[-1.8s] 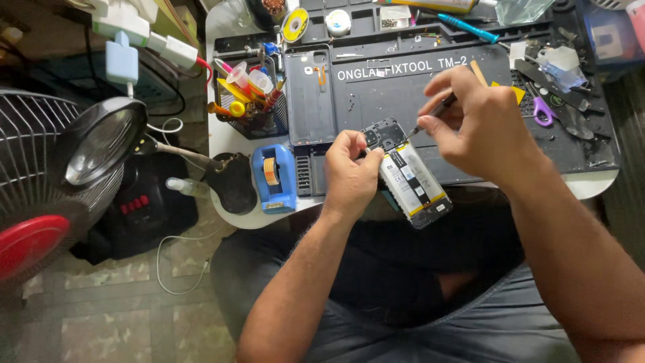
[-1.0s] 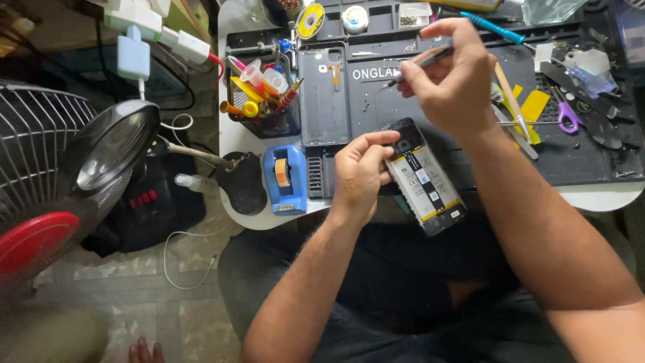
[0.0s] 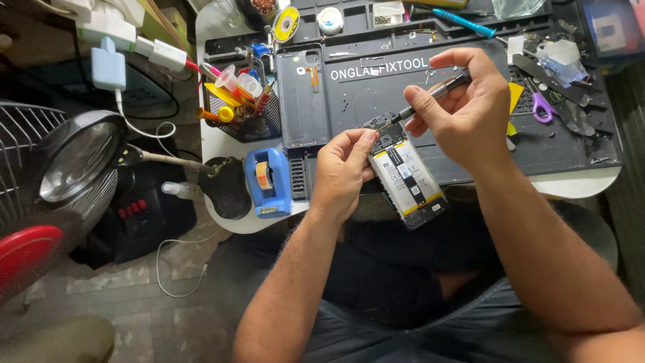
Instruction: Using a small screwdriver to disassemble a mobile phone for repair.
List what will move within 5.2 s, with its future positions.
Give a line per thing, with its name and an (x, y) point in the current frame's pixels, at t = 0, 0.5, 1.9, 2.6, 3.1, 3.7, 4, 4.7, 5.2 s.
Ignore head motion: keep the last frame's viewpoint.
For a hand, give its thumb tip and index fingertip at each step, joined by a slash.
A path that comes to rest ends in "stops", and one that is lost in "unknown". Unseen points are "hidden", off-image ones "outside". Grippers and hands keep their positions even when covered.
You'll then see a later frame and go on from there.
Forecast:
small black precision screwdriver: (423, 101) (426, 103) (446, 108) (446, 115) (446, 120) (459, 129) (450, 133) (428, 133) (418, 136)
left hand: (371, 134)/(379, 135) (371, 133)/(377, 137) (370, 152)/(383, 125) (387, 163)/(376, 116) (386, 161)/(376, 117) (386, 154)/(378, 125) (385, 155)/(379, 123) (386, 154)/(379, 122) (380, 152)/(374, 121)
right hand: (405, 90)/(429, 68) (402, 98)/(431, 69) (419, 109)/(444, 73) (422, 115)/(446, 83) (421, 126)/(431, 98) (434, 122)/(461, 94) (423, 126)/(450, 100) (400, 132)/(423, 103) (390, 142)/(415, 124)

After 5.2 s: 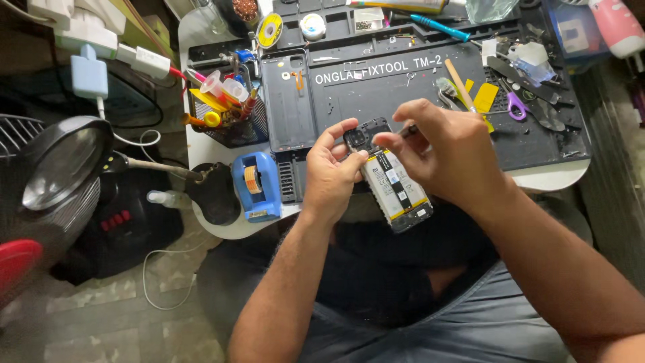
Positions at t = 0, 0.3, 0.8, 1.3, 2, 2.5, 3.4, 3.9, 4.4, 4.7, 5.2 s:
opened smartphone with exposed battery: (389, 176) (389, 178) (390, 181) (393, 182) (391, 180) (393, 175) (393, 174) (393, 175) (388, 173) (380, 172) (378, 167)
small black precision screwdriver: (403, 134) (400, 128) (396, 130) (398, 129) (393, 123) (389, 122) (391, 118) (383, 117) (416, 65) (370, 59) (365, 57)
left hand: (368, 152)/(360, 122) (365, 154)/(358, 124) (362, 157)/(355, 125) (362, 157)/(353, 127) (361, 157)/(350, 127) (362, 153)/(357, 126) (363, 153)/(353, 126) (361, 155)/(353, 129) (360, 157)/(353, 133) (346, 160)/(342, 145) (348, 158)/(348, 139)
right hand: (376, 141)/(400, 123) (373, 130)/(399, 111) (374, 129)/(387, 111) (377, 128)/(391, 112) (376, 133)/(386, 114) (377, 129)/(388, 112) (378, 131)/(369, 97) (373, 116)/(383, 108) (389, 84)/(398, 36) (355, 61)/(371, 23) (349, 59)/(366, 24)

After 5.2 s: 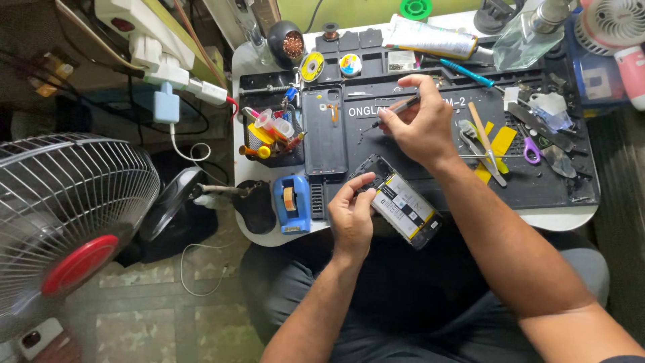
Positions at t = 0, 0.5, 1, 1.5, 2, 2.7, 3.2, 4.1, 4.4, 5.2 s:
small black precision screwdriver: (396, 111) (419, 147) (419, 153) (423, 154) (424, 154) (434, 153) (433, 162) (412, 156) (411, 154) (403, 155)
left hand: (374, 191)/(375, 175) (373, 171)/(378, 158) (378, 170)/(383, 167) (378, 171)/(384, 171) (378, 172)/(384, 172) (375, 173)/(385, 167) (381, 180)/(378, 170) (378, 177)/(375, 162) stops
right hand: (381, 111)/(399, 84) (412, 135)/(433, 113) (412, 140)/(432, 123) (410, 148)/(436, 120) (412, 150)/(437, 121) (418, 154)/(436, 120) (416, 163)/(421, 137) (403, 161)/(400, 148) (400, 160)/(397, 144) (389, 160)/(395, 144)

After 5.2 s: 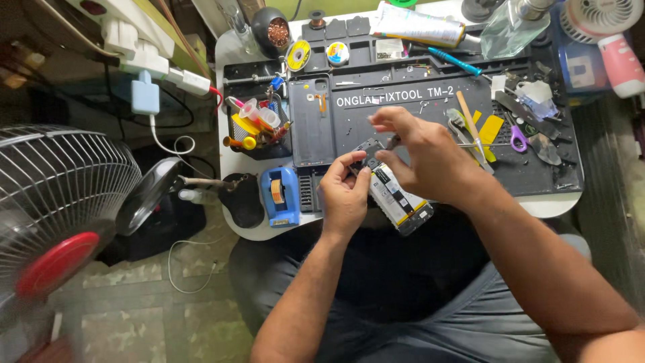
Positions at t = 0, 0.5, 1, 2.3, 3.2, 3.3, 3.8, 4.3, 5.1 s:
small black precision screwdriver: (391, 144) (389, 143) (383, 104) (400, 110) (403, 140) (402, 141) (409, 136) (385, 126) (388, 138)
left hand: (365, 170)/(364, 154) (366, 169)/(365, 153) (363, 171)/(371, 165) (365, 171)/(370, 160) (367, 162)/(372, 159) (367, 161)/(371, 158) (370, 167)/(371, 157) (364, 175)/(331, 141) (364, 180)/(342, 142)
right hand: (377, 149)/(382, 133) (385, 152)/(382, 130) (367, 106)/(382, 79) (395, 102)/(413, 78) (390, 139)/(411, 105) (388, 141)/(409, 106) (390, 143)/(408, 104) (368, 129)/(381, 89) (374, 137)/(381, 102)

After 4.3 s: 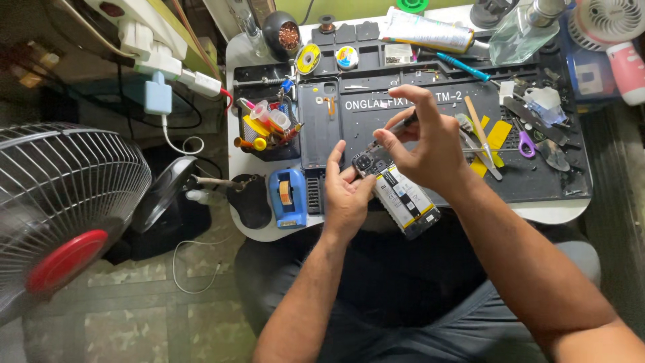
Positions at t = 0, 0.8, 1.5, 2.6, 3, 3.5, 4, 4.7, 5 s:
small black precision screwdriver: (396, 128) (399, 140) (388, 137) (380, 134) (376, 135) (375, 118) (409, 126) (410, 139) (411, 140)
left hand: (373, 177)/(340, 142) (372, 181)/(351, 144) (372, 179)/(360, 147) (371, 179)/(356, 150) (373, 180)/(358, 151) (370, 180)/(361, 154) (368, 173)/(374, 161) (373, 168)/(378, 165) (374, 168)/(379, 166)
right hand: (379, 131)/(394, 92) (385, 138)/(394, 104) (377, 139)/(381, 124) (364, 134)/(373, 116) (370, 144)/(363, 116) (367, 121)/(370, 97) (399, 121)/(407, 96) (402, 136)/(410, 110) (400, 138)/(408, 112)

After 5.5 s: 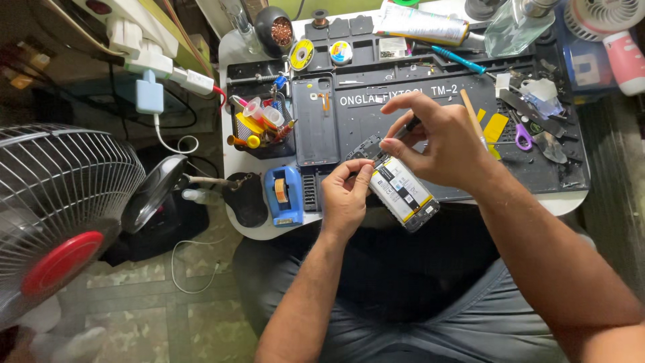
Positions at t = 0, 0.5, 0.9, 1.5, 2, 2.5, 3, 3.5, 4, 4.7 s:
small black precision screwdriver: (401, 136) (401, 138) (403, 118) (393, 122) (387, 120) (386, 120) (385, 120) (373, 113) (407, 110) (420, 147)
left hand: (371, 164)/(376, 162) (369, 164)/(375, 161) (372, 170)/(373, 158) (372, 172)/(373, 157) (375, 176)/(373, 161) (375, 179)/(373, 159) (378, 176)/(377, 161) (378, 176)/(380, 165) (376, 176)/(379, 163) (373, 168)/(378, 163)
right hand: (386, 142)/(386, 112) (387, 138)/(390, 110) (392, 117)/(396, 91) (380, 120)/(383, 100) (375, 121)/(387, 109) (373, 124)/(384, 112) (379, 129)/(383, 106) (366, 115)/(371, 95) (392, 110)/(401, 91) (409, 142)/(422, 122)

